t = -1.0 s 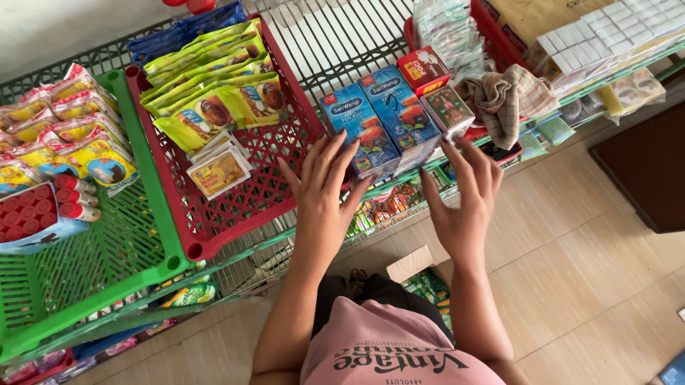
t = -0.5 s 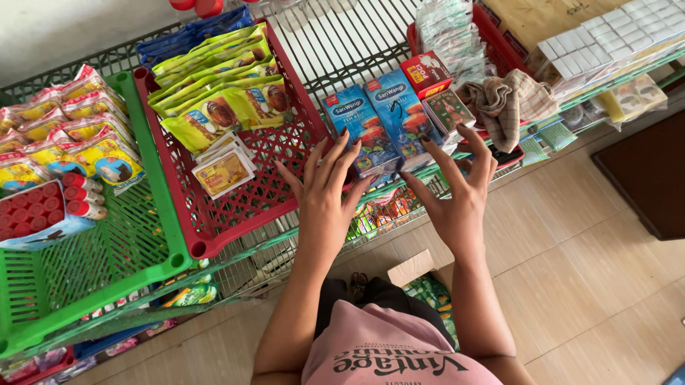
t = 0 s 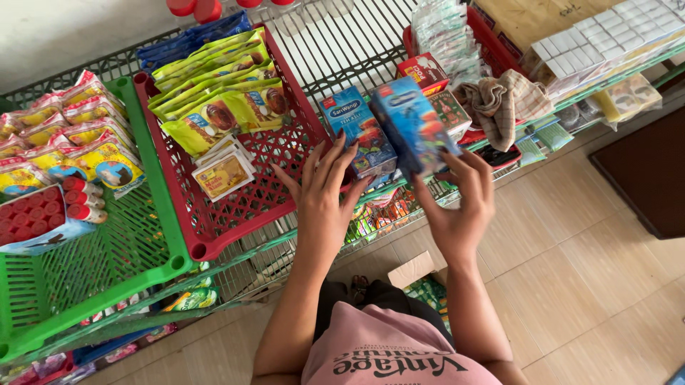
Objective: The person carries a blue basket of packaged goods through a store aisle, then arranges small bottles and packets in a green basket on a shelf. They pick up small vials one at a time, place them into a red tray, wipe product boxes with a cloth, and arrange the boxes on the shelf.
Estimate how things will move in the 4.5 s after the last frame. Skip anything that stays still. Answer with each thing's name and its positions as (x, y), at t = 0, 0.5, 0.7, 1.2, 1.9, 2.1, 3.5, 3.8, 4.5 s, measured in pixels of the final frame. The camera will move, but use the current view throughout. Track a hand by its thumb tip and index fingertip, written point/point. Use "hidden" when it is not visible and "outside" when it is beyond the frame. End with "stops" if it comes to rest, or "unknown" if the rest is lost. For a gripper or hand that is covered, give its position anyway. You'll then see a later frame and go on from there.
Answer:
blue SariWangi tea box: (413, 124) (444, 127) (446, 125) (414, 160) (412, 164) (428, 109) (396, 113) stops
left hand: (369, 181)/(353, 146) (369, 182)/(353, 148) (370, 182)/(353, 146) (409, 226)/(334, 130) (428, 225)/(355, 128) (441, 181)/(399, 67) (369, 179)/(354, 141) (371, 182)/(357, 140) (344, 209)/(298, 147)
right hand: (419, 180)/(446, 157) (491, 175)/(452, 164) (493, 173)/(454, 163) (446, 215)/(463, 193) (442, 218)/(474, 185) (450, 200)/(513, 165) (403, 161)/(427, 133) (401, 162)/(428, 133) (353, 190)/(364, 167)

